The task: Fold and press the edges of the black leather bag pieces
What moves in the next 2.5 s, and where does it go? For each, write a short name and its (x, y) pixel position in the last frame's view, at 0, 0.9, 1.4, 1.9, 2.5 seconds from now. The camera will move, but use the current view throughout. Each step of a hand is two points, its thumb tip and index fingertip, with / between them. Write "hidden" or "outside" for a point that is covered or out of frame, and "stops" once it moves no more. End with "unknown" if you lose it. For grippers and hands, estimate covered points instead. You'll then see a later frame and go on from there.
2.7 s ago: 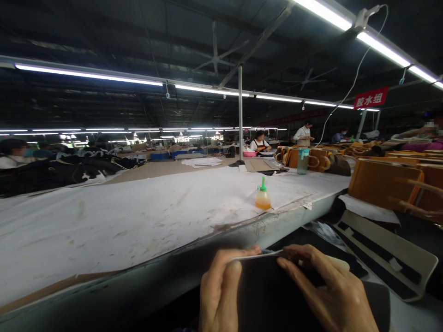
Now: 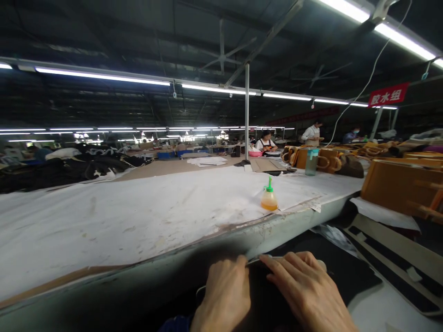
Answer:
black leather bag piece with backing: (267, 297) (282, 285) (280, 282) (282, 283) (293, 286)
left hand: (242, 269)/(246, 272) (223, 289)/(233, 268) (228, 273)/(244, 259) (252, 267)/(256, 264) (274, 263)/(274, 252)
right hand: (273, 273)/(262, 260) (309, 243)/(316, 259) (307, 242)/(313, 250) (307, 242)/(313, 262) (299, 260)/(311, 266)

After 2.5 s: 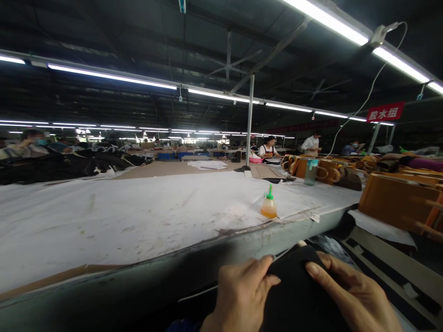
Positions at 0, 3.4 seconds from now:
black leather bag piece with backing: (294, 293) (282, 304)
left hand: (276, 269)/(275, 259) (244, 246)/(279, 241)
right hand: (301, 268)/(311, 275) (305, 295)/(320, 316)

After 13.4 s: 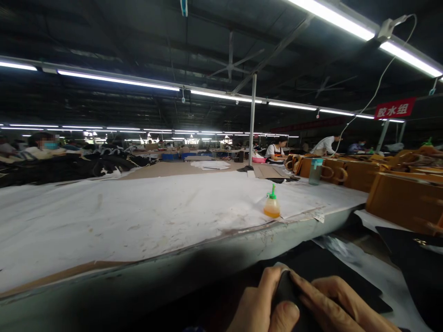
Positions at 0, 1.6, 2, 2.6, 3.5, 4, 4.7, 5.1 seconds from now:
beige backing board with black strips: hidden hidden hidden hidden hidden (303, 276) (287, 264) (285, 268)
black leather bag piece: hidden hidden (288, 304) (283, 305) (277, 318) (281, 310) (285, 306) (290, 311)

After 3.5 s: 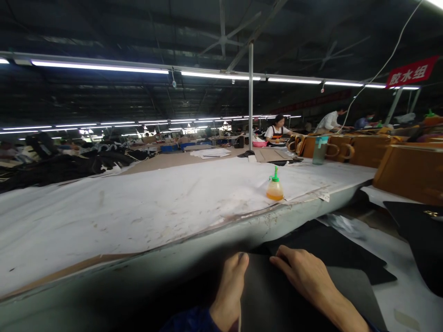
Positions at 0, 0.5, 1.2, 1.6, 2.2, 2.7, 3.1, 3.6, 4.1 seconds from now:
beige backing board with black strips: hidden (310, 258) (293, 248) (291, 252) (283, 250) (284, 255) (285, 260) (286, 242) (286, 225)
black leather bag piece: (284, 297) (288, 292) (293, 289) (298, 294) (283, 294) (294, 300) (303, 300) (290, 298) (279, 271)
left hand: (247, 249)/(253, 261) (252, 254)/(265, 254) (244, 258)/(255, 261) (256, 267)/(266, 267) (244, 250)/(255, 253) (257, 268)/(269, 268) (263, 274)/(276, 270) (259, 260)/(266, 267) (232, 235)/(236, 247)
right hand: (276, 256)/(278, 262) (282, 254)/(287, 263) (294, 249)/(295, 256) (293, 250)/(294, 249) (287, 250)/(291, 262) (289, 249)/(294, 262) (291, 248)/(284, 260) (284, 258)/(274, 263) (319, 248)/(315, 240)

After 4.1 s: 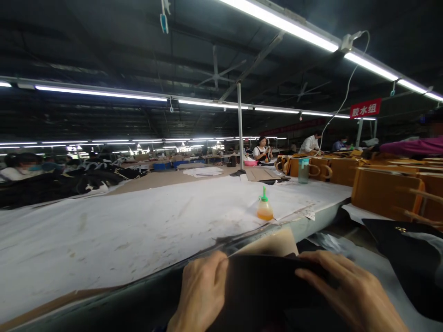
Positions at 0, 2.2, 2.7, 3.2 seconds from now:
beige backing board with black strips: (271, 245) (277, 244) (292, 248) hidden
black leather bag piece: (267, 295) (280, 288) (289, 293) (292, 291)
left hand: (221, 259)/(226, 272) (238, 271)/(252, 275) (250, 269)/(259, 268) (263, 265)/(272, 258)

